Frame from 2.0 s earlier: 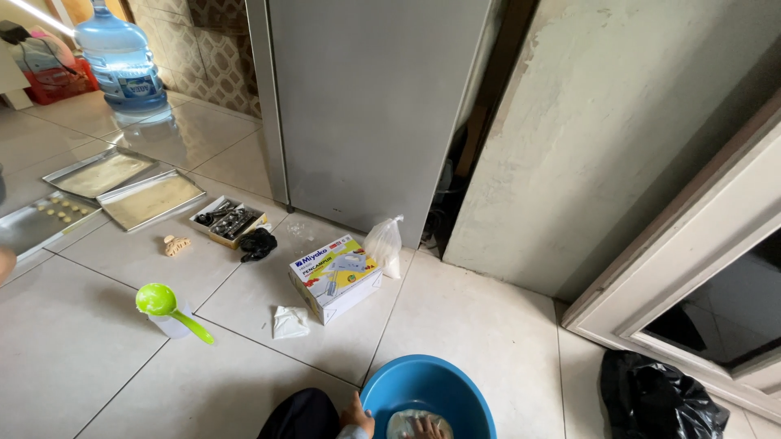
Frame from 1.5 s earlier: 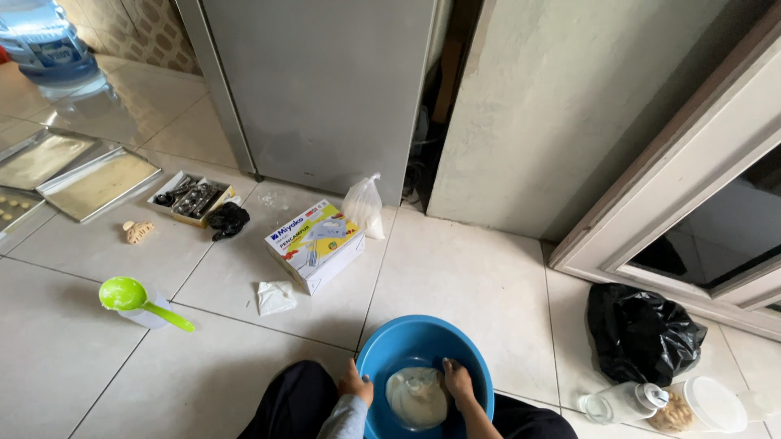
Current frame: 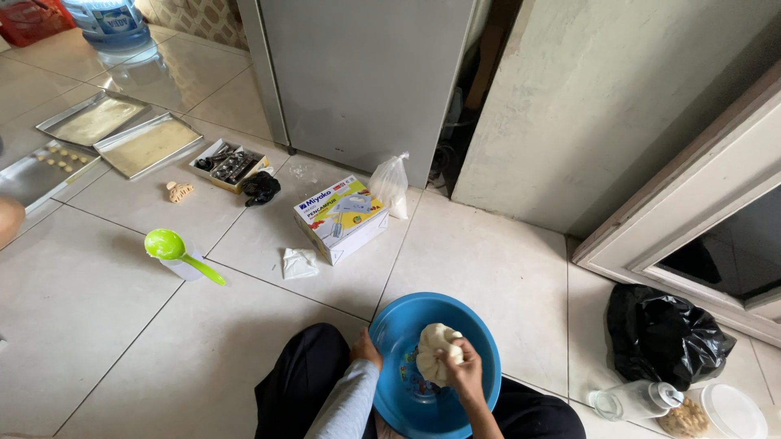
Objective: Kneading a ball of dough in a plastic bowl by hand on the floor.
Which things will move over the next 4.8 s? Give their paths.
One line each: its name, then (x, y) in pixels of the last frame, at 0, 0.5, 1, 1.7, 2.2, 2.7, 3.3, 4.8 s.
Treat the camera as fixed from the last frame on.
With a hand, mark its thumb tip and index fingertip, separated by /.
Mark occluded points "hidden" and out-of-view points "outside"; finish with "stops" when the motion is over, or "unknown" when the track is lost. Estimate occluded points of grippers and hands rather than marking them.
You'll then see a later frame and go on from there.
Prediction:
white dough ball: (437, 354) (434, 364) (433, 380) (420, 388) (411, 382) (414, 376) (420, 358) (435, 375)
blue plastic bowl: (434, 365) (432, 359) (435, 361) (439, 360) (436, 353) (446, 349) (444, 351) (447, 363)
right hand: (440, 355)/(446, 350) (430, 377)/(425, 369) (439, 336)/(441, 347) (406, 381)/(399, 376) (409, 372)/(414, 365) (423, 364)/(417, 357) (415, 330)/(432, 327) (434, 363)/(439, 370)

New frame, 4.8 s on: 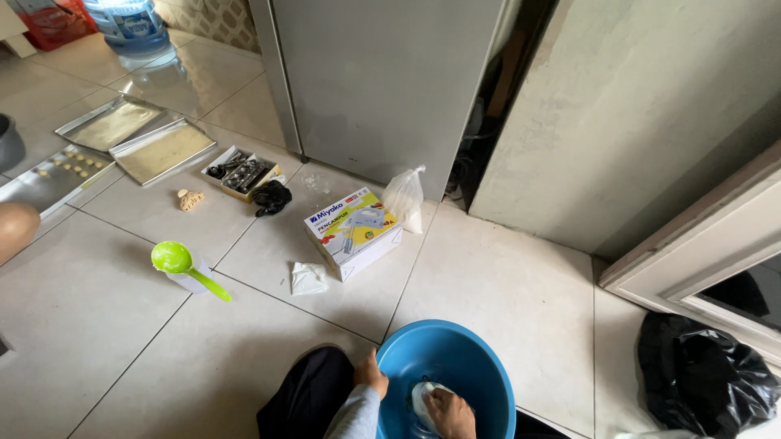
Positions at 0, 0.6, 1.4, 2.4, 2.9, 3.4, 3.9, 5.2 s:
white dough ball: (430, 404) (432, 371) (435, 389) (428, 396) (430, 417) (427, 401) (429, 386) (430, 414)
blue plastic bowl: (444, 388) (442, 367) (446, 376) (444, 391) stops
left hand: (380, 373)/(374, 347) (377, 374)/(369, 348) (381, 368)/(373, 346) (384, 361)/(373, 345) (387, 355)/(377, 341) (388, 360)/(376, 343) stops
right hand: (428, 391)/(434, 397) (421, 341)/(431, 355) (417, 374)/(420, 367) (414, 359)/(431, 368) (417, 428)/(424, 428) (414, 392)/(420, 370) (416, 358)/(430, 361) (415, 393)/(423, 384)

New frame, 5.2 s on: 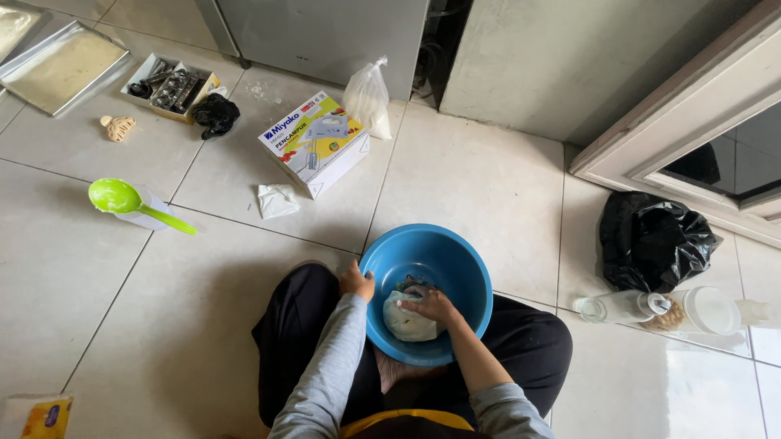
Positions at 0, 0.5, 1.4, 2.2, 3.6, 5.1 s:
white dough ball: (411, 315) (409, 308) (408, 314) (429, 296) (412, 274) (411, 289)
right hand: (395, 298)/(403, 290) (391, 286)/(413, 280) (397, 306)/(410, 290) (468, 296)/(461, 277) (401, 314)/(393, 285) (391, 296)/(398, 271)

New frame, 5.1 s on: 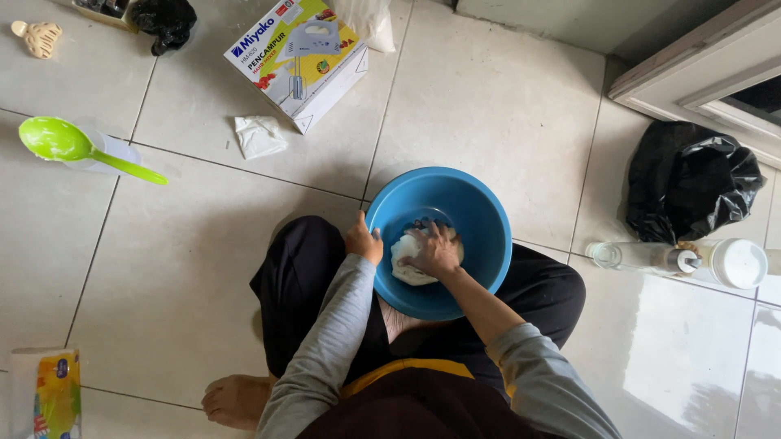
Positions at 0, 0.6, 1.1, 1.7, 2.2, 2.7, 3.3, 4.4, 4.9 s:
white dough ball: (421, 255) (422, 244) (427, 280) (418, 258) (435, 258) (424, 217) (418, 249) (403, 263) (406, 273)
left hand: (377, 229)/(360, 213) (379, 226)/(364, 210) (382, 226)/(365, 209) (382, 231)/(367, 214) (381, 229)/(366, 211) (379, 229)/(364, 210) (378, 227)/(362, 210) (376, 210)/(372, 217) (379, 208)/(374, 216)
right hand: (399, 263)/(407, 234) (398, 219)/(427, 211) (424, 285)/(426, 280) (406, 267)/(413, 230) (437, 237)/(449, 232) (429, 232)/(436, 216) (441, 258)/(441, 256) (394, 267)/(403, 258) (387, 284)/(405, 289)

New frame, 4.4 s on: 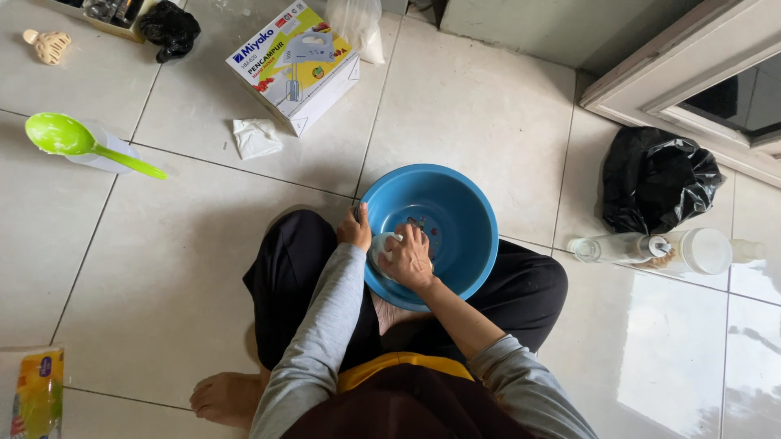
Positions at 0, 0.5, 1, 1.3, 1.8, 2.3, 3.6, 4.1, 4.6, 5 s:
white dough ball: (390, 252) (394, 261) (397, 256) (404, 248) (410, 235) (410, 235) (431, 255) (423, 253) (417, 241) (424, 255)
left hand: (364, 204)/(360, 213) (367, 203)/(362, 212) (369, 203)/(362, 211) (377, 213)/(359, 210) (379, 224)/(361, 211) (375, 221)/(359, 209) stops
right hand: (382, 257)/(390, 248) (375, 272)/(393, 276) (382, 261)/(395, 251) (384, 241)/(397, 231) (388, 217)/(403, 213) (399, 197)/(407, 202) (380, 263)/(392, 266) (411, 259)/(425, 226) (403, 222)/(415, 214) (426, 220)/(429, 233)

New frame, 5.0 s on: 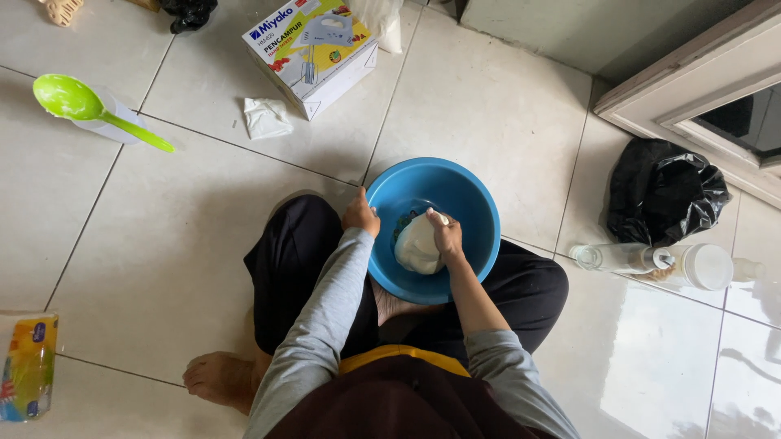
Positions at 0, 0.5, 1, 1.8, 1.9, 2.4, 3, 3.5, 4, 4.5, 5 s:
white dough ball: (421, 243) (437, 250) (444, 230) (419, 230) (418, 230) (417, 229) (418, 234) (419, 229) (411, 226) (411, 230) (413, 237)
left hand: (372, 207)/(361, 189) (371, 207)/(360, 189) (368, 208)/(359, 190) (371, 208)/(360, 193) (371, 208)/(359, 193) (370, 208)/(357, 193) (370, 206)/(358, 190) (367, 205)/(357, 191) (367, 202)/(354, 189) (375, 192)/(359, 182) (382, 179)/(370, 168)
right hand: (426, 208)/(428, 222) (475, 219)/(459, 230) (497, 214)/(480, 214) (433, 205)/(432, 217) (434, 205)/(432, 217) (435, 206)/(432, 219) (432, 221)/(426, 220) (445, 226)/(437, 215) (399, 201)/(412, 195) (397, 209)/(406, 208) (393, 232)/(398, 222)

